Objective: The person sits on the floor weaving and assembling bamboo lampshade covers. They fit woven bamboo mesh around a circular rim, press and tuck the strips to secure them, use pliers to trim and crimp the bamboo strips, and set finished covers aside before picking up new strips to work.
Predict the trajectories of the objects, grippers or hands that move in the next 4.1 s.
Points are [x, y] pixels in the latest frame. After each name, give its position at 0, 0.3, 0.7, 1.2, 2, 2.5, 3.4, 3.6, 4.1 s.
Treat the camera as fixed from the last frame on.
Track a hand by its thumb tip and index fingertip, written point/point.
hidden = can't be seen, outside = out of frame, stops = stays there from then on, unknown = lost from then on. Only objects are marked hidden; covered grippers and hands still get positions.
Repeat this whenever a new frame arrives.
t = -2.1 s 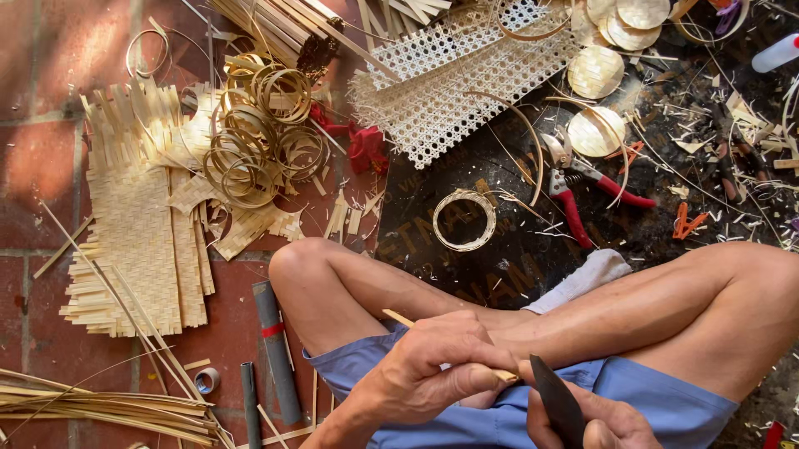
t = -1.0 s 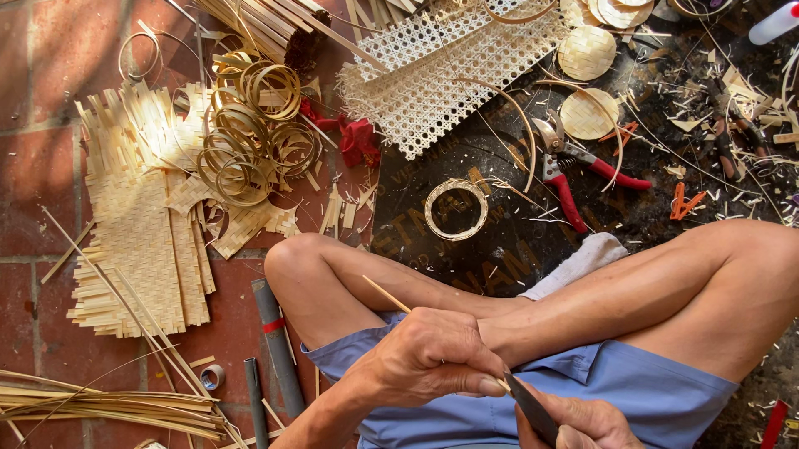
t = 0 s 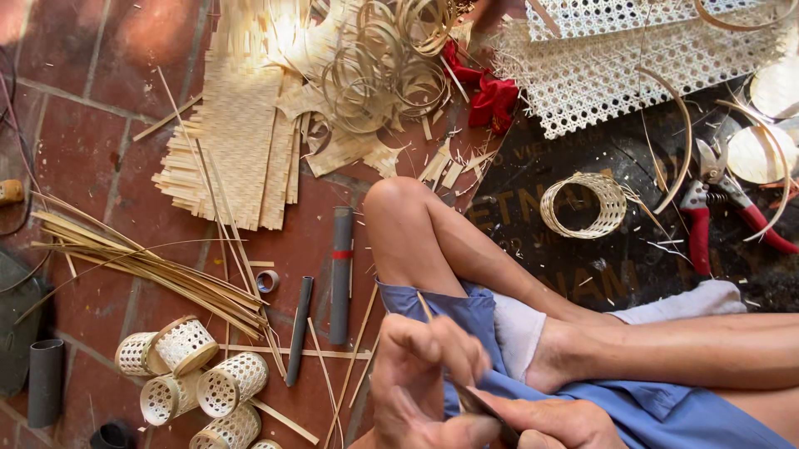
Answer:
red-handled knife: [497, 424] [561, 384] [593, 342] [638, 329] [548, 224] outside outside stops
thin bamboo strip: [444, 352] [453, 333] [444, 324] [406, 287] [394, 196] [542, 211] [527, 240] hidden hidden
thin bamboo strip: hidden [493, 340] [508, 289] [527, 266] [391, 136] [384, 163] stops
left hand: [492, 419]/[434, 355] [451, 397]/[431, 382] [416, 349]/[438, 342] [403, 281]/[418, 298] [381, 250]/[394, 243] [522, 235]/[538, 237] [501, 271]/[511, 261] unknown
right hand: [524, 439]/[483, 411] [590, 371]/[555, 411] [613, 280]/[572, 274] [668, 257]/[632, 263] [568, 155]/[538, 182] outside [569, 265]/[569, 268] outside outside

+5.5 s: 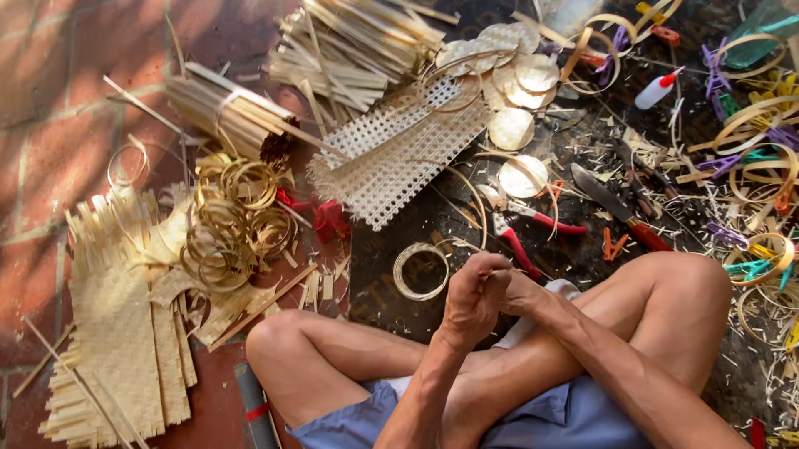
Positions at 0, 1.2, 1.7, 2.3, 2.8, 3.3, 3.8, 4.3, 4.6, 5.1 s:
red-handled pruning shears: [517, 222] [522, 225] [554, 243] [473, 267] [471, 276] [460, 313] [496, 336] [465, 339] stops
thin bamboo strip: [487, 272] [441, 271] [361, 290] [357, 298] [355, 306] [275, 304] [264, 305] [298, 233] [343, 263] [364, 274]
thin bamboo strip: [263, 307] [263, 307] [263, 307] [263, 307] [263, 307] [263, 307] [237, 318] [268, 229] [316, 236] [347, 269]
left hand: [502, 277]/[500, 265] [458, 259]/[462, 234] [416, 250]/[420, 223] [415, 257]/[419, 229] [411, 264]/[417, 238] [326, 259]/[330, 249] [295, 287]/[288, 287] [282, 214]/[288, 197] [312, 215]/[333, 201] [327, 237]/[351, 220]
right hand: [470, 293]/[467, 285] [504, 252]/[527, 202] [545, 262]/[550, 256] [473, 293]/[470, 258] [469, 300]/[469, 257] [479, 335]/[465, 284] [489, 365]/[488, 312] [390, 273]/[384, 261] [376, 256]/[372, 235] [374, 287]/[369, 280]

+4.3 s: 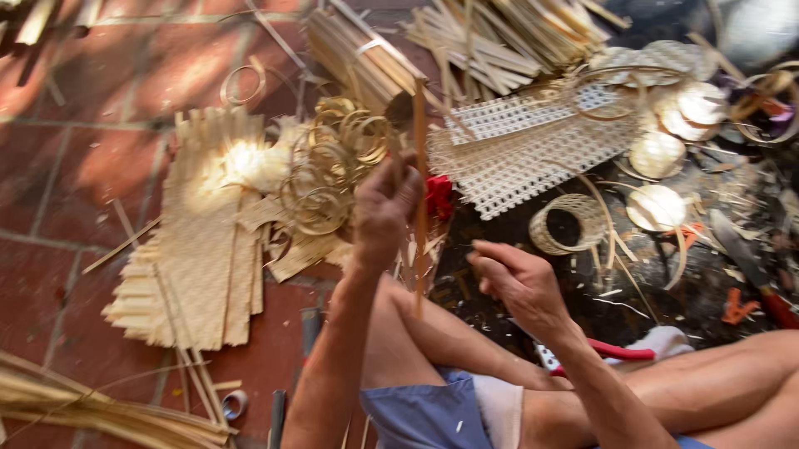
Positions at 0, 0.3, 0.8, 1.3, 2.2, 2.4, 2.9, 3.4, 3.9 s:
red-handled pruning shears: [572, 355] [572, 355] [572, 355] [572, 355] [572, 355] [572, 355] [570, 355] [548, 314] [527, 301]
thin bamboo strip: [421, 200] [450, 243] [464, 260] [478, 240] [483, 255] [475, 244] [432, 264] [391, 291] [395, 294]
thin bamboo strip: [398, 187] [438, 207] [454, 249] [476, 240] [483, 254] [475, 243] [438, 266] [392, 294] [396, 294]
left hand: [415, 175]/[422, 160] [438, 185]/[456, 178] [446, 212]/[465, 202] [483, 230]/[485, 222] [496, 252]/[492, 241] [488, 240]/[481, 225] [491, 247]/[494, 217] [452, 271]/[458, 244] [461, 270]/[462, 251]
right hand: [485, 267]/[478, 253] [479, 245]/[480, 223] [468, 275]/[463, 267] [470, 279]/[475, 269] [457, 281]/[458, 271] [451, 276]/[451, 263] [544, 375]/[549, 322] [518, 324]/[520, 267] [502, 312]/[508, 291]

